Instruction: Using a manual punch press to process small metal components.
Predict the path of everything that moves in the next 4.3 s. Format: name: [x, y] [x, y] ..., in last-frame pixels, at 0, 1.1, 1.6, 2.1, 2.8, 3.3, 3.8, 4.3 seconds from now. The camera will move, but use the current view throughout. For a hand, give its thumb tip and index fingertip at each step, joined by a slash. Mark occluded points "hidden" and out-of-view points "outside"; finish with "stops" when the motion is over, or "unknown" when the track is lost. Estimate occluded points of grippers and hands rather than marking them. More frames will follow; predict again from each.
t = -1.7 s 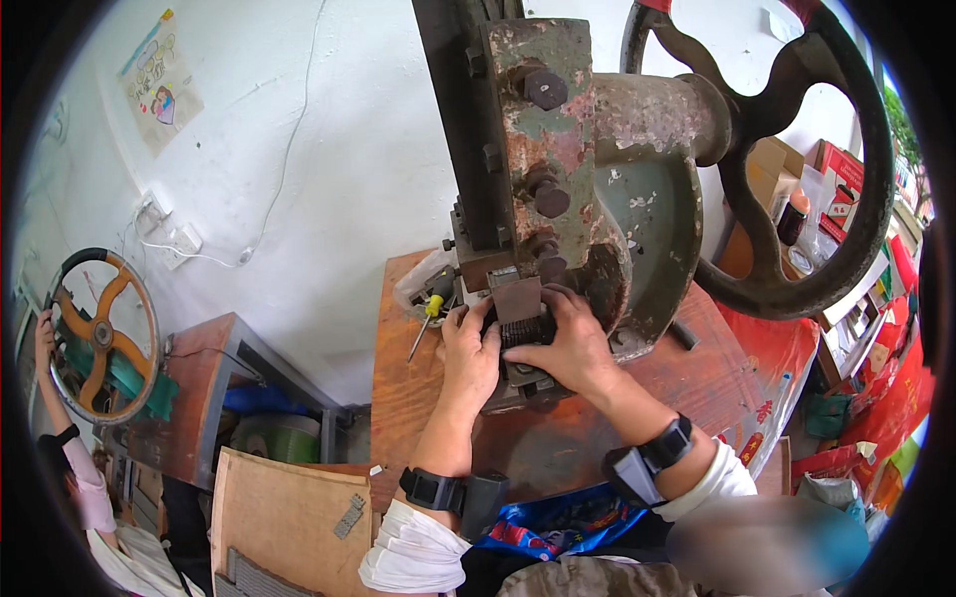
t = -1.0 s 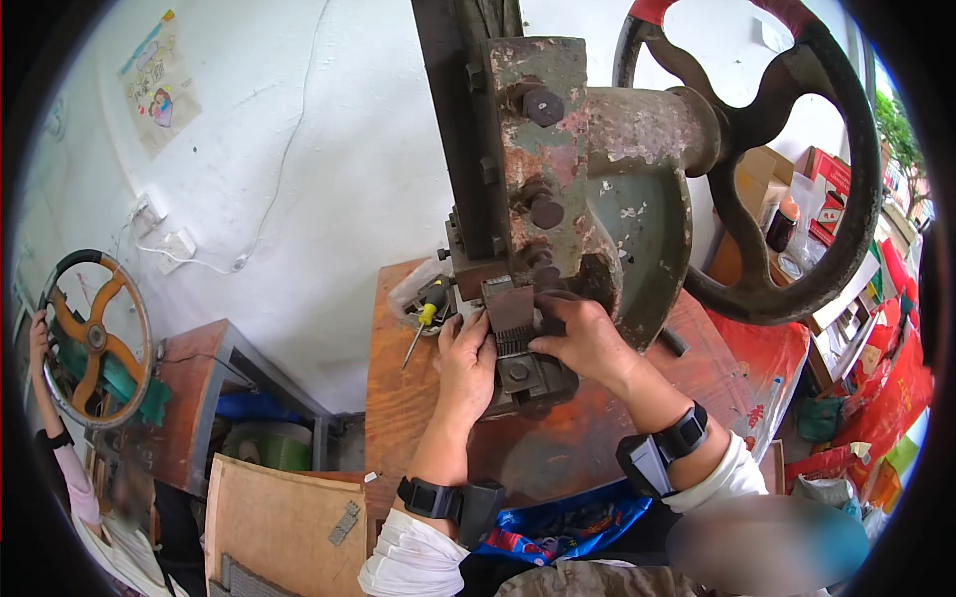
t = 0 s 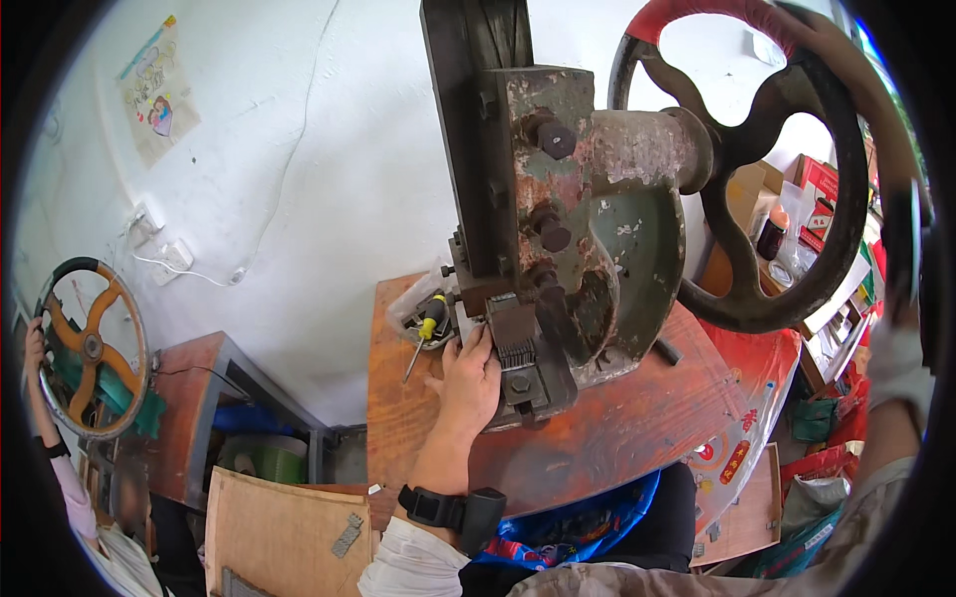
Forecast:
large black handwheel with red tape: [739, 149] [704, 143] [703, 149] [713, 157] stops
bundle of small metal strips: [515, 355] [495, 362] [458, 349] [421, 448] [518, 477] [517, 469] [496, 523] hidden
left hand: [471, 366]/[468, 336] [481, 393]/[481, 339] [492, 353]/[472, 340] [443, 459]/[418, 439] [523, 496]/[498, 461] [535, 479]/[501, 452] [463, 515]/[512, 503] [343, 579]/[338, 572]
right hand: [758, 34]/[754, 42] [818, 208]/[811, 201] outside/[726, 28] [737, 364]/[735, 325] [548, 483]/[545, 434] [559, 465]/[563, 431] [566, 460]/[564, 436] [584, 456]/[581, 444]

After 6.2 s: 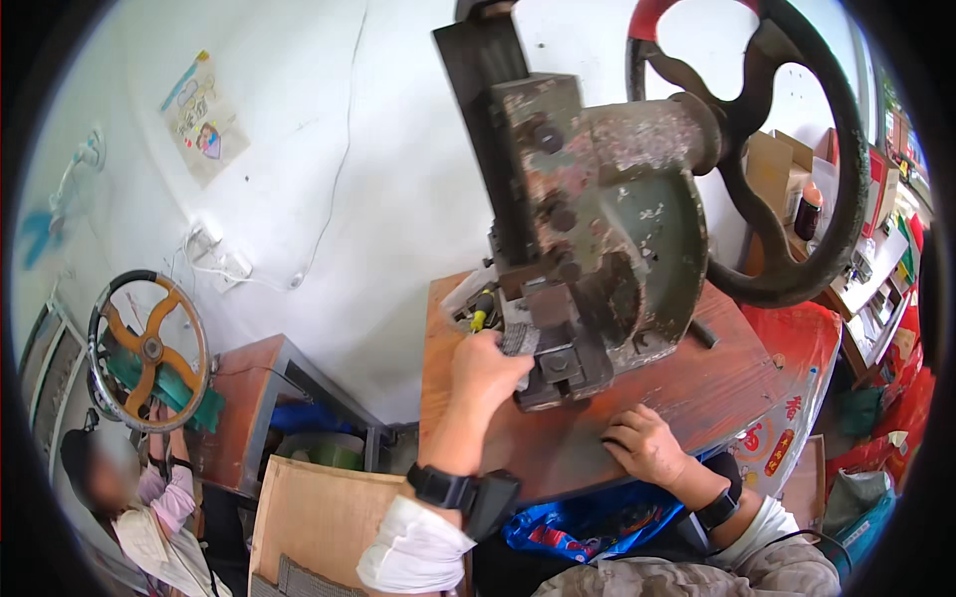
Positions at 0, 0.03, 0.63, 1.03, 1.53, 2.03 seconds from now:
bundle of small metal strips: [517, 334] [518, 329] [540, 344] [544, 342] [550, 337] [540, 346]
left hand: [519, 361]/[500, 350] [530, 352]/[509, 344] [516, 338]/[519, 316] [522, 341]/[530, 315] [525, 339]/[529, 314] [520, 351]/[521, 324]
right hand: [608, 446]/[607, 437] [607, 447]/[606, 438] [601, 406]/[604, 388] [550, 358]/[576, 330] [552, 351]/[575, 313] [690, 285]/[696, 259]

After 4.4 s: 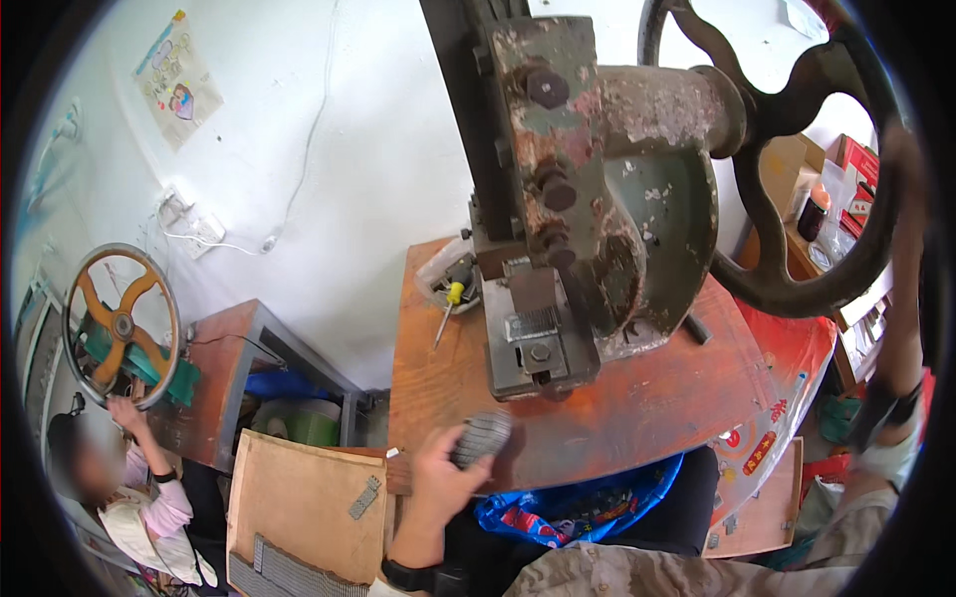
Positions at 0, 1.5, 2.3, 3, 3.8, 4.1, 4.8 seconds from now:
bundle of small metal strips: [481, 440] [521, 445] [521, 520] hidden hidden hidden hidden
bundle of small metal strips: hidden hidden hidden [258, 565] [254, 538] [364, 428] [525, 327]
left hand: [489, 458]/[469, 429] [523, 457]/[501, 430] [546, 509]/[551, 509] [264, 557]/[252, 546] [255, 547]/[244, 532] [364, 433]/[357, 406] [508, 317]/[511, 296]
right hand: [873, 244]/[863, 188] [650, 412]/[649, 402] [645, 410]/[644, 402] [685, 385]/[680, 379] [690, 393]/[687, 385] [653, 410]/[652, 405] [645, 416]/[645, 407]

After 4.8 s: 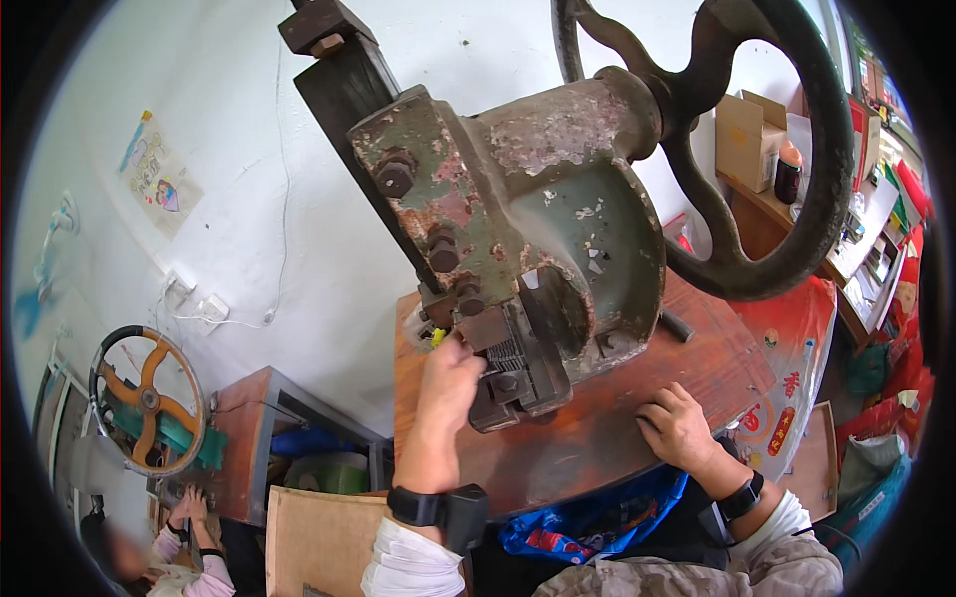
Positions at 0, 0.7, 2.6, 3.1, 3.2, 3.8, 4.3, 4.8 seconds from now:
large black handwheel with red tape: [693, 101] [693, 101] hidden hidden hidden [667, 103] stops
bundle of small metal strips: [503, 357] [505, 351] [509, 350] [470, 342] [466, 350] [519, 473] [516, 467] [528, 466]
left hand: [485, 351]/[486, 330] [484, 361]/[485, 329] [497, 380]/[502, 331] [487, 353]/[470, 342] [484, 360]/[463, 348] [514, 488]/[491, 462] [522, 484]/[486, 450] [529, 480]/[502, 445]
right hand: [642, 423]/[640, 415] [502, 373]/[520, 331] unknown

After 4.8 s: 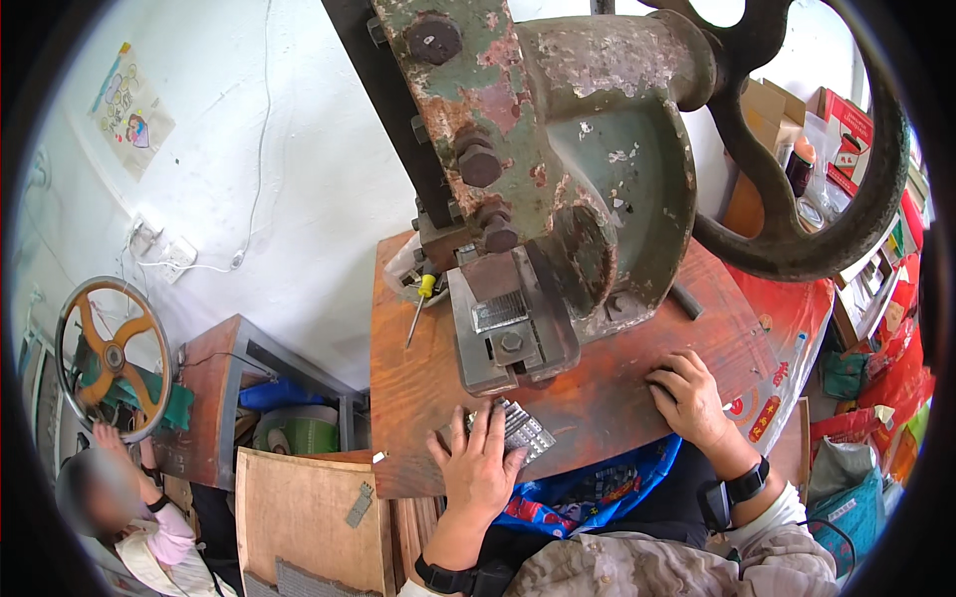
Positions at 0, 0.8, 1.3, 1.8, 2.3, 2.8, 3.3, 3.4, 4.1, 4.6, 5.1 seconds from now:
bundle of small metal strips: [521, 433] [505, 442] [515, 451] [571, 454] hidden hidden hidden hidden hidden hidden hidden
bundle of small metal strips: hidden hidden hidden hidden hidden [287, 575] [289, 572] [289, 572] [283, 565] [470, 442] [476, 432]
left hand: [521, 448]/[493, 409] [314, 513]/[295, 498] [283, 556]/[265, 546] [266, 573]/[255, 572] [266, 573]/[261, 569] [300, 581]/[279, 565] [301, 583]/[283, 565] [301, 583]/[283, 565] [294, 575]/[276, 558] [458, 464]/[448, 431] [477, 449]/[457, 418]
right hand: [656, 390]/[654, 377] [527, 493]/[493, 421] [549, 481]/[496, 426] [578, 468]/[559, 455] [614, 493]/[606, 466] [601, 490]/[592, 471] [604, 502]/[592, 482] [604, 502]/[591, 483] [601, 504]/[590, 484] [576, 496]/[560, 471] [537, 455]/[512, 408]

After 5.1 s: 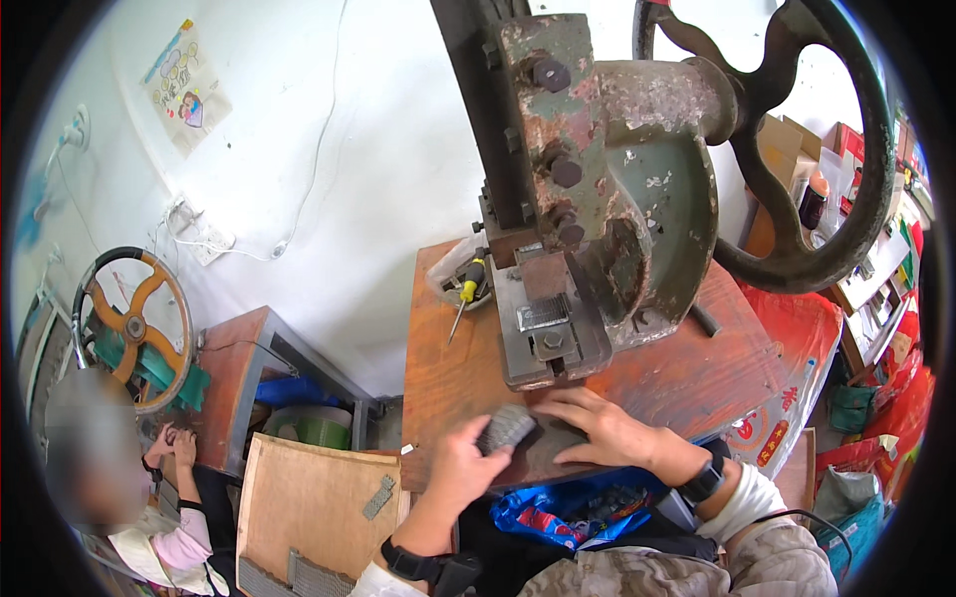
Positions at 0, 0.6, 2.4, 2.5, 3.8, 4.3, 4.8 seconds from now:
large black handwheel with red tape: [762, 101] [762, 101] [762, 101] [762, 101] [750, 102] [746, 105] [741, 109]
bundle of small metal strips: [506, 430] [523, 310] [549, 317] [540, 320] [543, 322] [509, 299] [474, 437]
left hand: [506, 447]/[489, 416] [538, 310]/[518, 301] [524, 322]/[526, 292] [522, 324]/[523, 293] [524, 344]/[525, 298] [536, 302]/[514, 295] [486, 450]/[462, 431]
right hand: [563, 454]/[544, 407] [609, 447]/[601, 423] [597, 335]/[611, 286] [797, 233]/[797, 191] [871, 198]/[871, 171] unknown

